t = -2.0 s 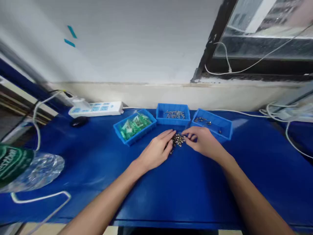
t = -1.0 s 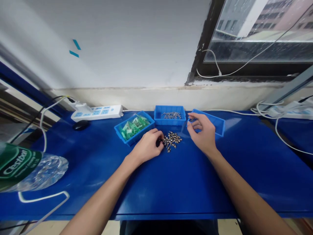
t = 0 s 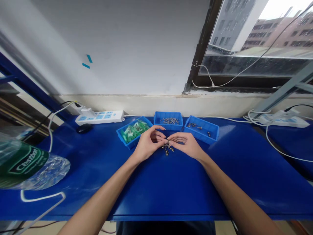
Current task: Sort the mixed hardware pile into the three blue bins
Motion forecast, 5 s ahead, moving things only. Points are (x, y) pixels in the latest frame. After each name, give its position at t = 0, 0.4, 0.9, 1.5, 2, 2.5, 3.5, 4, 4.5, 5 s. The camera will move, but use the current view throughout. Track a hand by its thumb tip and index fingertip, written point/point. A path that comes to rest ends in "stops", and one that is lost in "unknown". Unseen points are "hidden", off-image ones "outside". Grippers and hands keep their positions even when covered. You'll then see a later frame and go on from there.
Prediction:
left hand: (169, 142)/(165, 130) (169, 141)/(167, 134) (161, 145)/(164, 144) (164, 139)/(167, 137) (169, 143)/(163, 131) (167, 137)/(163, 133) (165, 143)/(162, 140) (168, 142)/(162, 137) (162, 145)/(167, 145) (163, 143)/(163, 140)
right hand: (170, 143)/(168, 141) (172, 141)/(171, 139) (192, 125)/(191, 120) (177, 137)/(174, 135) (169, 145)/(165, 140) (170, 141)/(170, 138) (171, 140)/(169, 136) (168, 144)/(166, 143) (198, 121)/(194, 117) (178, 130)/(176, 130)

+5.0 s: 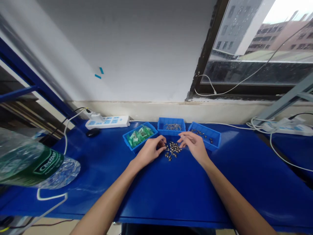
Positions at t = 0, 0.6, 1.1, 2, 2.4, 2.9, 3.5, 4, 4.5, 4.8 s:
small metal fastener: hidden hidden hidden (165, 152) (167, 145) (169, 149) (174, 141) hidden hidden hidden
left hand: (167, 148)/(166, 145) (169, 143)/(167, 141) (164, 151)/(167, 149) (164, 151)/(166, 152) (167, 146)/(168, 144) (169, 148)/(167, 138) (166, 144)/(170, 142) (166, 149)/(171, 148) (161, 151)/(175, 145) (165, 148)/(171, 144)
right hand: (181, 137)/(179, 136) (173, 147)/(172, 145) (197, 128)/(198, 127) (183, 134)/(182, 134) (172, 145)/(171, 143) (170, 151)/(168, 147) (176, 141)/(175, 139) (200, 126)/(202, 126) (185, 132)/(184, 131) (181, 133)/(180, 133)

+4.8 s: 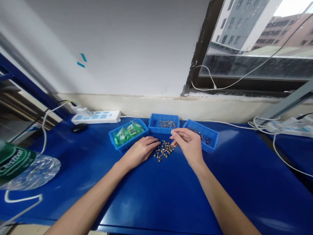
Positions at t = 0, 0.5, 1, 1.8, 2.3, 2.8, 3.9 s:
small metal fastener: hidden hidden (158, 149) (160, 149) (166, 137) hidden hidden
left hand: (155, 148)/(162, 144) (156, 148)/(158, 147) (158, 149)/(156, 147) (160, 147)/(158, 139) (157, 145)/(163, 142) (156, 149)/(161, 150) (165, 163)/(169, 143)
right hand: (172, 132)/(171, 132) (167, 139)/(166, 138) (171, 137)/(169, 138) (158, 150)/(160, 146) (172, 136)/(169, 137) (197, 127)/(193, 126) (180, 132)/(177, 132)

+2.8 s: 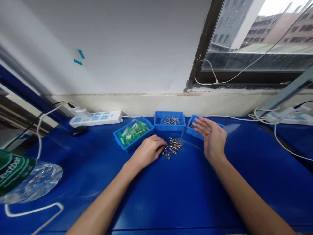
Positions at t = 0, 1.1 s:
left hand: (165, 146)/(169, 147) (177, 159)/(178, 139)
right hand: (206, 121)/(201, 120) (189, 126)/(185, 127)

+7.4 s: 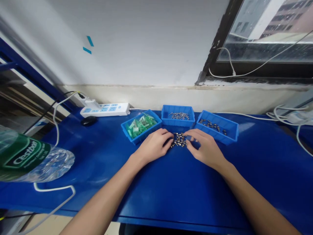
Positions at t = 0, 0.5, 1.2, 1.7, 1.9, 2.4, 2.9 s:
small metal fastener: hidden hidden (186, 145) (192, 136) (212, 123) hidden hidden
small metal fastener: hidden hidden hidden hidden (170, 142) (176, 140) (177, 143)
left hand: (173, 140)/(175, 139) (174, 145)/(175, 139) (172, 146)/(174, 140) (167, 145)/(171, 145) (166, 143)/(170, 143) (177, 141)/(168, 131) (177, 143)/(170, 130)
right hand: (189, 141)/(183, 136) (188, 144)/(184, 141) (188, 147)/(185, 142) (196, 138)/(192, 136) (215, 123)/(212, 118) (185, 145)/(179, 137) (180, 148)/(176, 143)

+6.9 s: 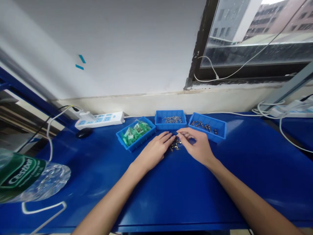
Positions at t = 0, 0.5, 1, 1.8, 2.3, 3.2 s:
small metal fastener: hidden hidden (179, 143) (181, 145) (199, 124) hidden
small metal fastener: hidden hidden hidden hidden (165, 149) (175, 148)
left hand: (161, 148)/(175, 137) (168, 147)/(173, 141) (175, 154)/(173, 139) (174, 153)/(175, 139) (164, 151)/(167, 151) (176, 148)/(170, 139)
right hand: (180, 135)/(177, 133) (180, 144)/(175, 142) (181, 145)/(178, 142) (184, 148)/(181, 147) (200, 125)/(199, 120) (176, 151)/(174, 146)

